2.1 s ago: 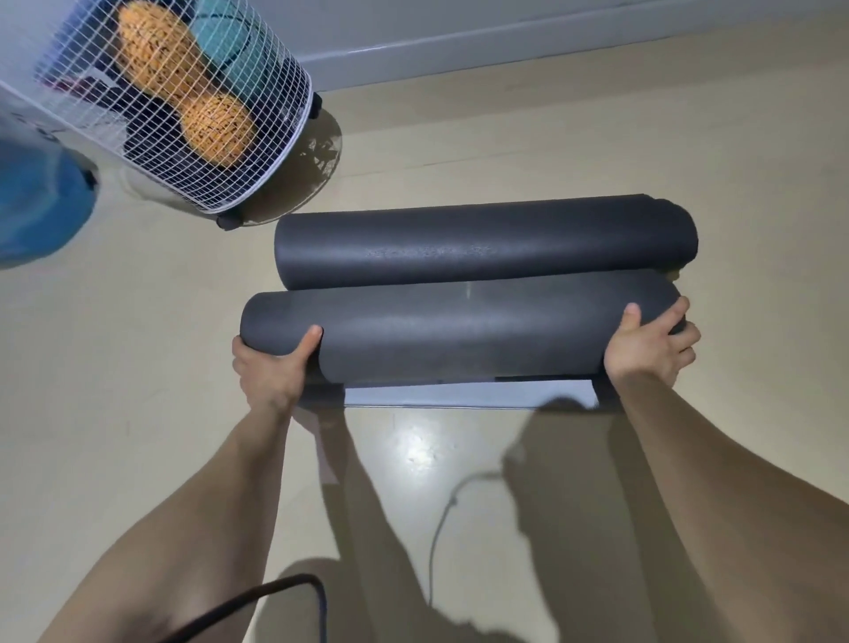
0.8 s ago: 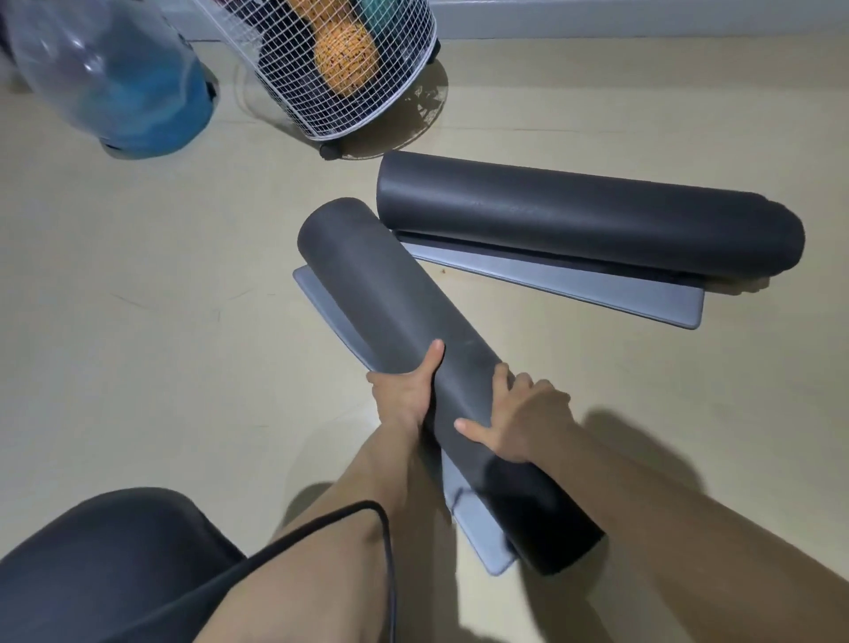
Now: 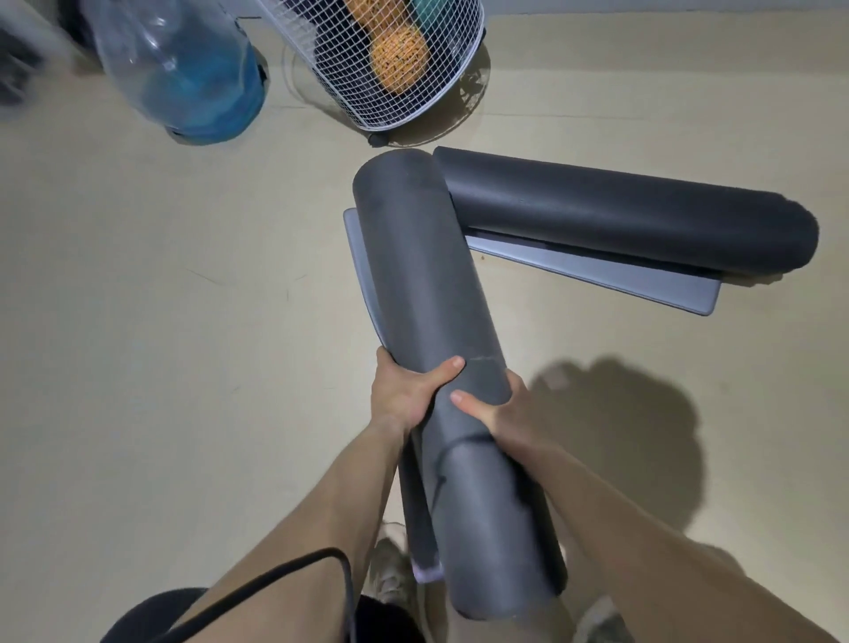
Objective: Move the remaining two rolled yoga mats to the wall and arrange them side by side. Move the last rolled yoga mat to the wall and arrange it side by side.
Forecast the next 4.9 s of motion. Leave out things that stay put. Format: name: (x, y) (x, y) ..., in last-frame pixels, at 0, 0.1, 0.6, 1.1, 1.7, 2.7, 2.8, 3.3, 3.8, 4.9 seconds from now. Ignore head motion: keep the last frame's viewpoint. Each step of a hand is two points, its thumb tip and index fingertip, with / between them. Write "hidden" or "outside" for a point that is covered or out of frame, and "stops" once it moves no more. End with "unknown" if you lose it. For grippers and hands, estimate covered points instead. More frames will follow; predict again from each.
rolled dark gray yoga mat: (451, 365) (468, 348) hidden hidden hidden outside outside outside outside hidden
left hand: (462, 361)/(413, 350) (482, 343)/(423, 329) outside unknown
right hand: (449, 397)/(471, 374) (466, 384)/(485, 362) outside unknown

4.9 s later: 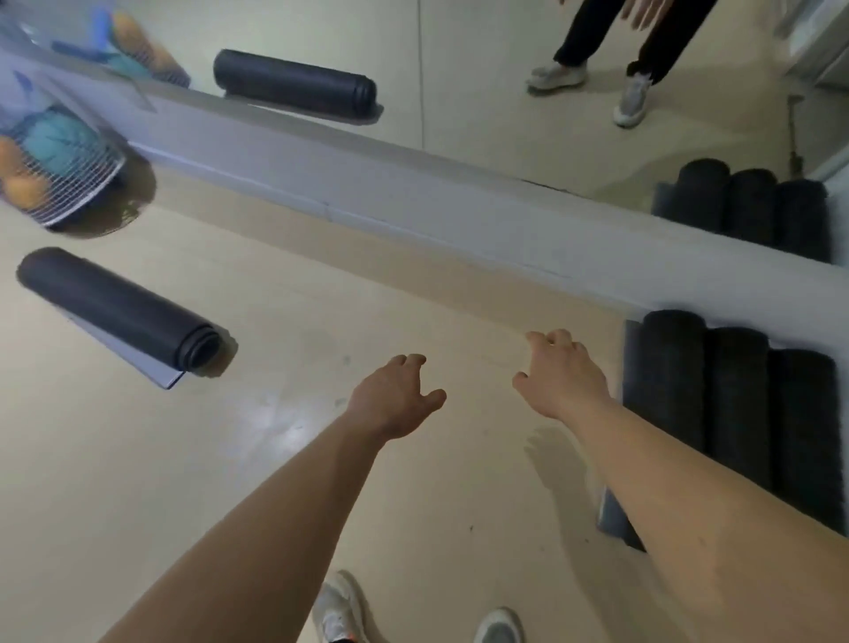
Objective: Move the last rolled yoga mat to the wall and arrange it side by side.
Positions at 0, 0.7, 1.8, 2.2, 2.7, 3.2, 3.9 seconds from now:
left hand: (440, 387)/(419, 350) outside outside (51, 303)/(65, 289) (120, 316)/(143, 298) (97, 288)/(110, 274) (36, 250)/(30, 244)
right hand: (520, 372)/(532, 339) outside/(4, 399) (35, 277)/(53, 275) (106, 344)/(137, 346) (167, 335)/(195, 343) (161, 323)/(189, 342) (143, 323)/(171, 347)

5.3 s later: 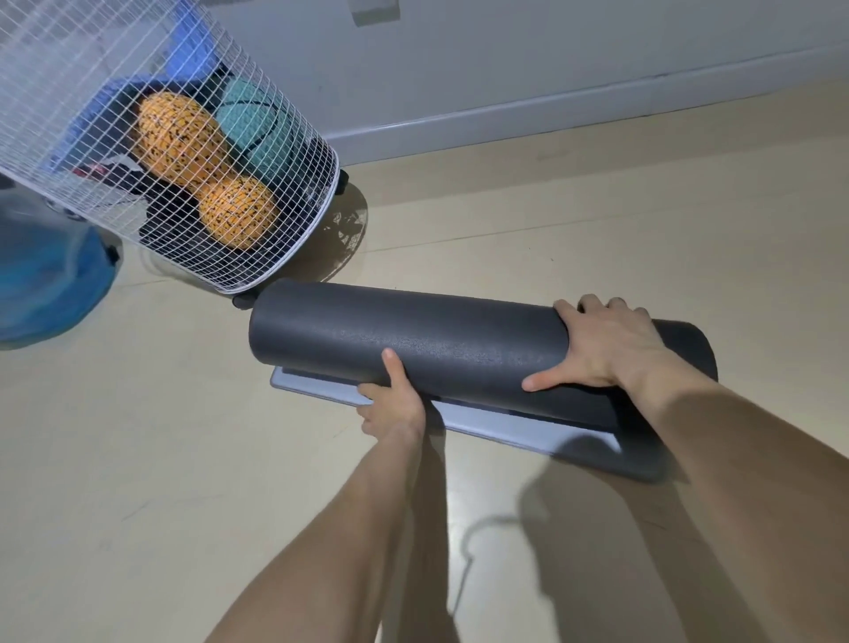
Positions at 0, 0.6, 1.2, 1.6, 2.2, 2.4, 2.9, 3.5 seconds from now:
rolled black yoga mat: (480, 353) (539, 420) (564, 390) outside hidden hidden outside outside
left hand: (382, 352)/(365, 387) (533, 365)/(459, 371) (581, 345)/(510, 330) outside unknown
right hand: (518, 384)/(558, 315) (530, 426)/(588, 381) (589, 408)/(607, 394) unknown

